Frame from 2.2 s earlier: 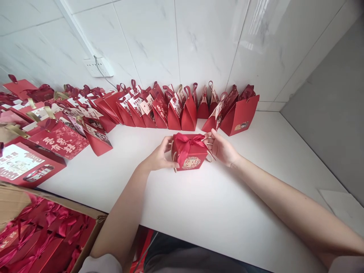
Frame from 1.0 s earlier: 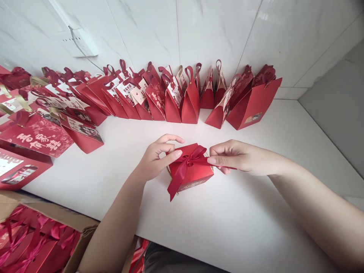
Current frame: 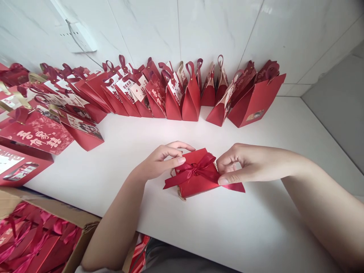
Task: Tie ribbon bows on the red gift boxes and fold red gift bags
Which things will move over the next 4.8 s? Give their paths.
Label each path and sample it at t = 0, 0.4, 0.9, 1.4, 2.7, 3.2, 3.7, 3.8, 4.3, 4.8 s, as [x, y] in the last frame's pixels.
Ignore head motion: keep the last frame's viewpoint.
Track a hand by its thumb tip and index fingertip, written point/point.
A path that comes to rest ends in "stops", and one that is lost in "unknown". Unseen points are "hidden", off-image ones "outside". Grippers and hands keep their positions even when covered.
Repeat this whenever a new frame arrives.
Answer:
red gift box with ribbon bow and gold handles: [196, 173] [198, 173] [199, 175] [197, 175] [190, 173] [185, 172] [185, 171] [185, 170] [191, 170] [192, 171]
left hand: [187, 160]/[176, 173] [187, 174]/[175, 172] [187, 177]/[176, 173] [187, 177]/[176, 174] [181, 158]/[172, 169] [182, 156]/[171, 167] [178, 154]/[169, 164] [178, 155]/[169, 165] [184, 159]/[174, 169] [181, 158]/[175, 170]
right hand: [223, 186]/[238, 184] [228, 189]/[249, 186] [218, 150]/[212, 152] [206, 156]/[207, 162] [207, 173]/[211, 179] [205, 174]/[205, 184] [203, 169]/[210, 183] [204, 168]/[210, 180] [203, 167]/[218, 176] [203, 164]/[209, 169]

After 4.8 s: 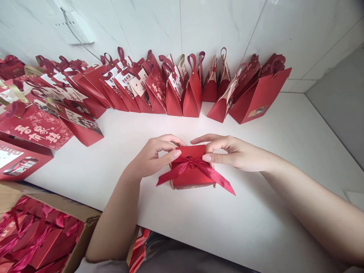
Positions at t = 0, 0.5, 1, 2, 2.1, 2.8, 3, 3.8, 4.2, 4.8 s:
left hand: [182, 154]/[175, 166] [186, 156]/[167, 163] [185, 154]/[167, 162] [190, 162]/[169, 163] [189, 163]/[169, 163] [191, 153]/[170, 162] [191, 153]/[169, 162] [191, 161]/[172, 164] [190, 174]/[181, 167] [191, 176]/[186, 166]
right hand: [204, 159]/[210, 165] [212, 182]/[224, 185] [218, 176]/[215, 185] [212, 179]/[224, 188] [210, 183]/[222, 190] [211, 153]/[221, 166] [211, 151]/[220, 165] [221, 166]/[244, 173] [216, 144]/[210, 148] [208, 164]/[219, 169]

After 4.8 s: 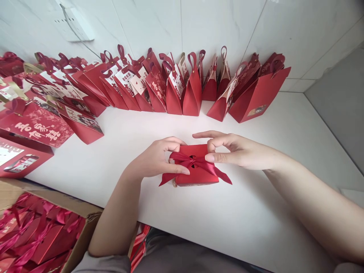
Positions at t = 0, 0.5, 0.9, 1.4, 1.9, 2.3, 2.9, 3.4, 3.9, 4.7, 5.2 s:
red gift box with ribbon bow and gold handles: [196, 164] [195, 163] [194, 165] [194, 166] [187, 164] [182, 152] [195, 132] [188, 131] [189, 131] [177, 122] [160, 116]
left hand: [191, 173]/[185, 164] [194, 160]/[177, 164] [198, 162]/[170, 157] [186, 146]/[187, 156] [176, 133]/[178, 140] [169, 130]/[168, 128] [182, 137]/[183, 121] [171, 132]/[175, 118] [170, 130]/[177, 119] [156, 122]/[175, 117] [148, 121]/[174, 117]
right hand: [207, 161]/[218, 166] [205, 154]/[216, 162] [200, 151]/[212, 157] [202, 140]/[196, 140] [215, 167]/[205, 126] [196, 170]/[197, 125] [212, 133]/[202, 121] [203, 150]/[197, 126] [203, 149]/[202, 122] [197, 159]/[202, 129] [199, 152]/[200, 130]

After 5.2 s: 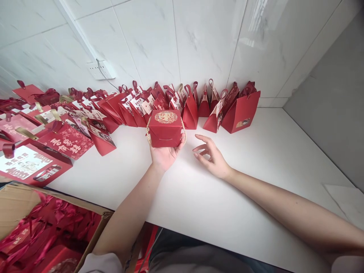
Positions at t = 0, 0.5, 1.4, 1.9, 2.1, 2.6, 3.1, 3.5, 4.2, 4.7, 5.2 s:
red gift box with ribbon bow and gold handles: [166, 128] [160, 134] [154, 127] [156, 129] [172, 125] [191, 133] [192, 148] [192, 147] [187, 139] [181, 152] [182, 151]
left hand: [156, 132]/[176, 129] [152, 137]/[168, 132] [154, 135]/[169, 127] [153, 134]/[173, 130] [163, 133]/[177, 128] [186, 147]/[172, 126] [175, 147]/[176, 142] [164, 138]/[162, 137] [146, 136]/[144, 132] [158, 138]/[161, 132] [154, 134]/[156, 130]
right hand: [196, 154]/[196, 137] [196, 154]/[196, 141] [197, 154]/[194, 143] [196, 154]/[194, 144] [203, 145]/[199, 141] [208, 140]/[205, 132] [204, 141]/[204, 136] [215, 130]/[215, 129] [232, 126]/[233, 121] [208, 132]/[204, 133] [217, 128]/[211, 134]

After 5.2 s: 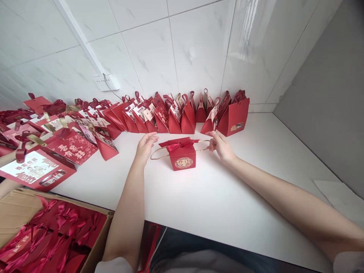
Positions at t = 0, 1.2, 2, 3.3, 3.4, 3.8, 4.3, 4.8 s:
red gift box with ribbon bow and gold handles: [181, 153] [175, 154] [177, 152] [171, 147] [171, 148] [174, 139] [179, 157] [184, 153]
left hand: [156, 138]/[157, 134] [152, 133]/[160, 128] [172, 157]/[169, 131] [169, 153]/[162, 128] [172, 152]/[164, 132] [179, 152]/[163, 128] [167, 139]/[171, 139] [165, 139]/[164, 148]
right hand: [212, 131]/[207, 136] [212, 136]/[206, 138] [209, 138]/[207, 139] [207, 137]/[204, 142] [207, 137]/[204, 142] [207, 137]/[205, 142] [203, 148]/[204, 150] [205, 145]/[202, 138]

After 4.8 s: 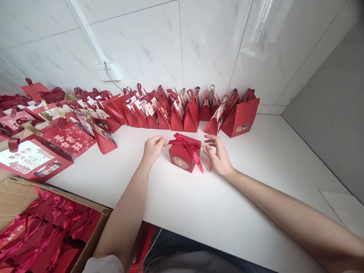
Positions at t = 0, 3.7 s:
red gift box with ribbon bow and gold handles: [185, 152] outside
left hand: [166, 136]/[164, 146] outside
right hand: [208, 145]/[206, 138] [198, 168]/[199, 162]

